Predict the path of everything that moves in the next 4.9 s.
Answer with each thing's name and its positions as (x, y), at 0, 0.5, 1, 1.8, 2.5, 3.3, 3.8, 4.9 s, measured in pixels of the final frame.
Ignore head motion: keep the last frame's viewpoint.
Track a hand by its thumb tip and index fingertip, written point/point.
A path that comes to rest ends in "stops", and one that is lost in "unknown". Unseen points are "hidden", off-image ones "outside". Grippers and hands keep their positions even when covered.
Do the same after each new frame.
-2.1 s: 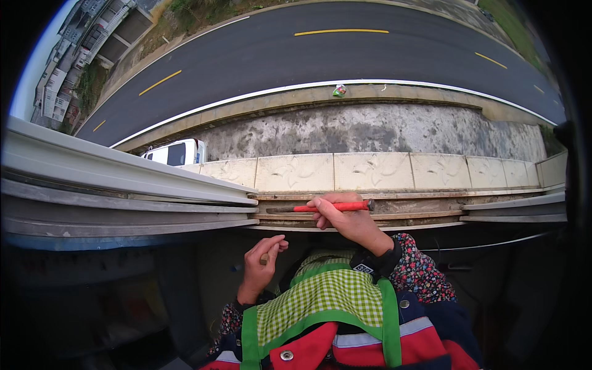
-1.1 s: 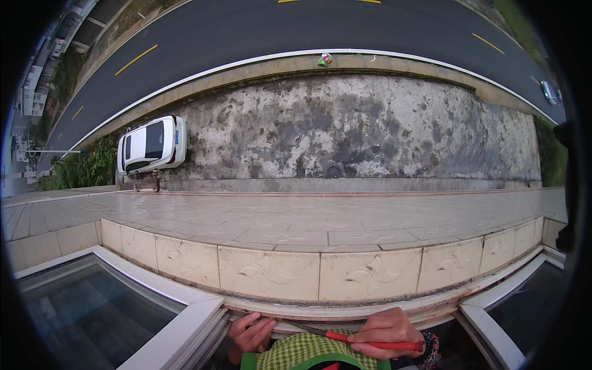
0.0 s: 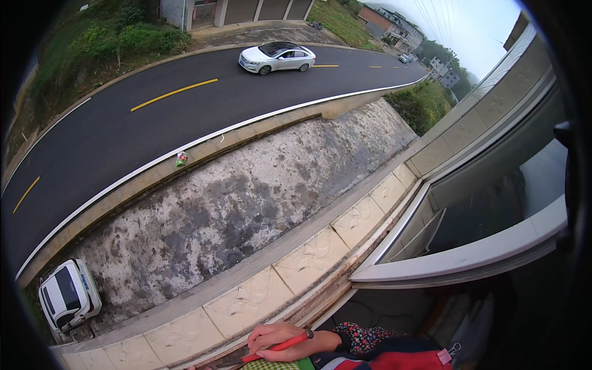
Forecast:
red-handled metal chisel: (266, 351) (290, 340) (253, 353) (361, 319) (381, 319) (384, 329) (398, 330) (360, 339)
wooden-handled paintbrush: hidden outside outside (254, 356) (221, 362) outside (277, 353) outside
left hand: outside/(210, 368) outside outside (304, 346)/(284, 353) (251, 338)/(243, 350) outside (306, 345)/(300, 345) outside
right hand: (261, 353)/(256, 353) (286, 337)/(275, 347) (247, 348)/(250, 359) (379, 307)/(384, 310) (404, 308)/(407, 312) (417, 320)/(405, 322) (433, 321)/(418, 324) (381, 327)/(385, 330)

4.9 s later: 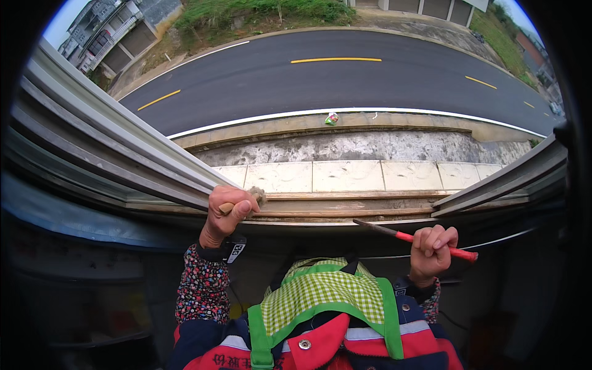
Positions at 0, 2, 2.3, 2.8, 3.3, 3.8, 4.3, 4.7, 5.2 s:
red-handled metal chisel: (415, 240) (385, 246) (375, 241) (384, 224) (398, 211) (401, 212) (412, 208) (407, 216) (407, 201)
wooden-handled paintbrush: (241, 202) (273, 190) stops
left hand: (250, 203)/(252, 211) (248, 174)/(268, 183) (243, 177)/(264, 188) unknown
right hand: (438, 239)/(440, 246) (370, 237)/(370, 236) (359, 243)/(360, 240) (368, 224)/(374, 220) (387, 207)/(389, 204) (392, 203)/(388, 200) (410, 197)/(404, 194) (396, 209)/(398, 207) (394, 197)/(395, 195)

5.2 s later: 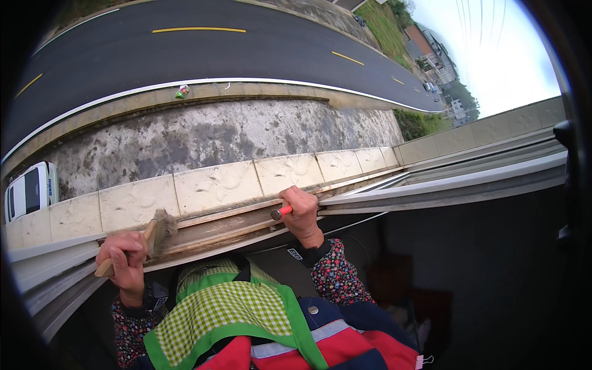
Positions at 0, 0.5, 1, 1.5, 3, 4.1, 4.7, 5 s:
red-handled metal chisel: (294, 207) (274, 228) (270, 228) (275, 214) (261, 257) (268, 252) (269, 238) (252, 253)
left hand: (108, 249)/(132, 248) (111, 250)/(134, 248) (111, 247)/(135, 248) (110, 248)/(134, 248) (105, 224)/(130, 231) (104, 221)/(130, 228) (116, 222)/(138, 230) (119, 220)/(141, 229)
right hand: (277, 204)/(280, 202) (257, 221)/(262, 220) (260, 217)/(262, 217) (263, 212)/(264, 210) (243, 252)/(250, 253) (251, 251)/(256, 251) (252, 237)/(258, 238) (241, 249)/(248, 249)

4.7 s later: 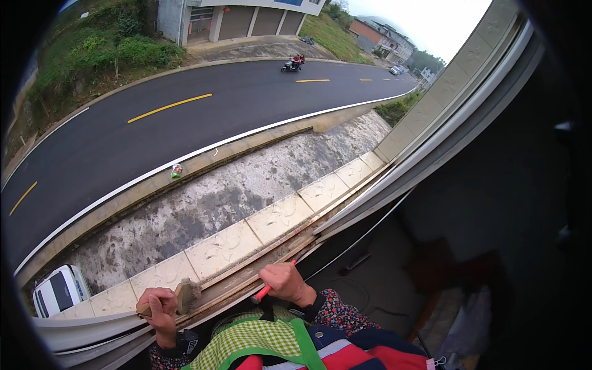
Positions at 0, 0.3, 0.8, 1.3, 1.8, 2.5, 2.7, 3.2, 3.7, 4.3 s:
red-handled metal chisel: (278, 277) (268, 294) (283, 271) (304, 281) (256, 265) (207, 273) (203, 287) (214, 280) (185, 306) (161, 356)
wooden-handled paintbrush: (172, 301) (171, 301) (172, 301) (180, 296) (188, 303) (192, 256) (207, 268) (213, 254) (224, 190) (161, 239)
left hand: (148, 295)/(167, 299) (150, 293)/(169, 298) (156, 291)/(176, 293) (182, 280)/(194, 285) (207, 289)/(215, 287) (166, 277)/(185, 248) (153, 273)/(193, 259) (165, 258)/(200, 238) (161, 304)/(177, 280) outside
right hand: (265, 281)/(269, 280) (258, 293)/(262, 291) (269, 268)/(274, 270) (288, 283)/(285, 288) (244, 262)/(235, 267) (203, 281)/(188, 272) (204, 290)/(199, 284) (218, 262)/(184, 238) (216, 194)/(218, 190) (152, 240)/(163, 244)

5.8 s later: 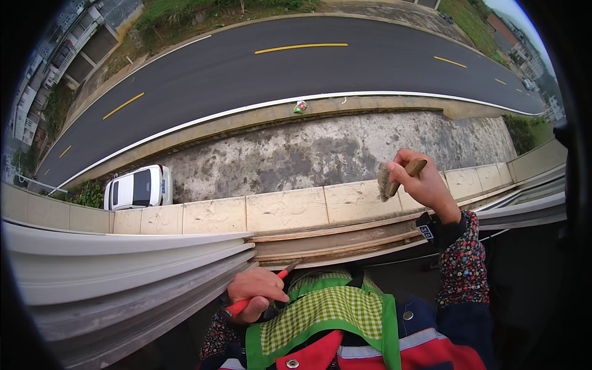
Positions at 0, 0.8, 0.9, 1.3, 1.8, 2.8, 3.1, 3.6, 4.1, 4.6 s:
red-handled metal chisel: (262, 290) (270, 281) (269, 283) (268, 281) (265, 280) (262, 279) (261, 277) (262, 273) (265, 273) (258, 291)
wooden-handled paintbrush: (399, 176) (190, 202) (188, 211) (312, 198) (337, 195) (457, 184) (429, 147) (419, 153) (379, 191) (402, 240)
left hand: (263, 304)/(284, 299) (281, 303)/(290, 300) (285, 307)/(292, 306) (288, 301)/(298, 297) (272, 292)/(290, 291) (267, 282)/(285, 285) (261, 283)/(277, 285) (269, 275)/(281, 275) (259, 279)/(279, 281) (227, 308)/(268, 302)
right hand: (388, 166)/(395, 173) (186, 206)/(187, 208) (185, 216)/(189, 218) (309, 201)/(312, 207) (341, 202)/(334, 200) (444, 180)/(445, 181) (420, 152)/(421, 148) (412, 152)/(411, 153) (379, 200)/(374, 200) (400, 244)/(397, 244)

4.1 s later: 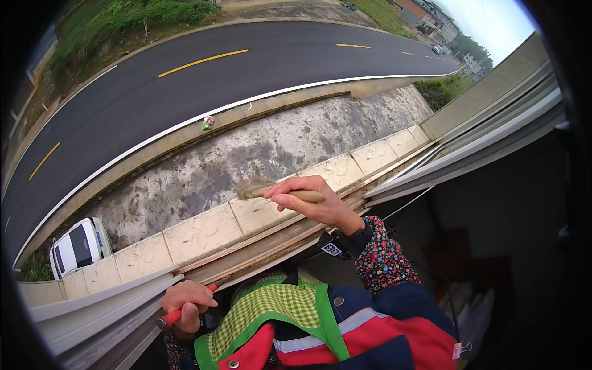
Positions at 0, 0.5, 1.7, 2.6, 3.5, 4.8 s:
red-handled metal chisel: (194, 301) (192, 319) (191, 352) (185, 351) (195, 352) (194, 338)
wooden-handled paintbrush: (278, 192) (321, 230) (271, 250) (290, 250) (328, 247) (343, 218)
left hand: (189, 308)/(212, 304) (171, 342)/(207, 326) (192, 366)/(207, 346) (184, 357)/(201, 340) (199, 367)/(214, 344) outside/(210, 345)
right hand: (280, 201)/(276, 202) (319, 235)/(317, 235) (267, 252)/(265, 256) (290, 254)/(288, 254) (319, 250)/(329, 251) (344, 219)/(339, 221)

